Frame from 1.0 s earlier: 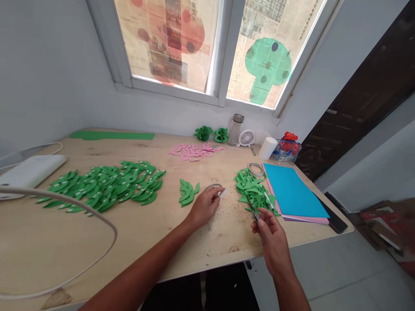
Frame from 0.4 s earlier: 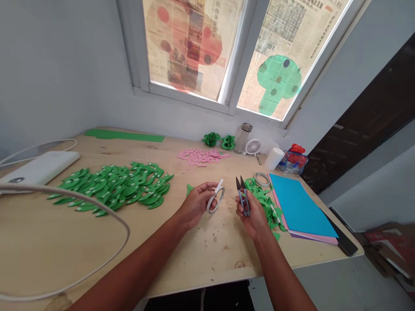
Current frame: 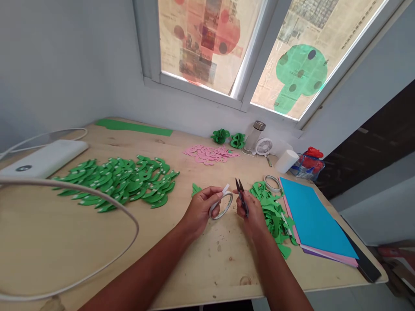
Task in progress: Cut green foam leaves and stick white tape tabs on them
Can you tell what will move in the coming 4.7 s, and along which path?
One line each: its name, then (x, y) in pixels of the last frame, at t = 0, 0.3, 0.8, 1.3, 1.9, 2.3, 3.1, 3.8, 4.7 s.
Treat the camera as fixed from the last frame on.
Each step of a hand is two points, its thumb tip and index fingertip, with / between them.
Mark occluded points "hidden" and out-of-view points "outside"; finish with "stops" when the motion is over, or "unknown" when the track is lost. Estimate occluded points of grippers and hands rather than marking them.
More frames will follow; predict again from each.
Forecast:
right hand: (243, 192)/(234, 193) (239, 197)/(232, 197) (236, 201)/(230, 197) (235, 201)/(228, 198) (235, 201)/(228, 198) (234, 202)/(229, 197) (235, 201)/(230, 199) (235, 202)/(231, 197) (234, 203)/(229, 201)

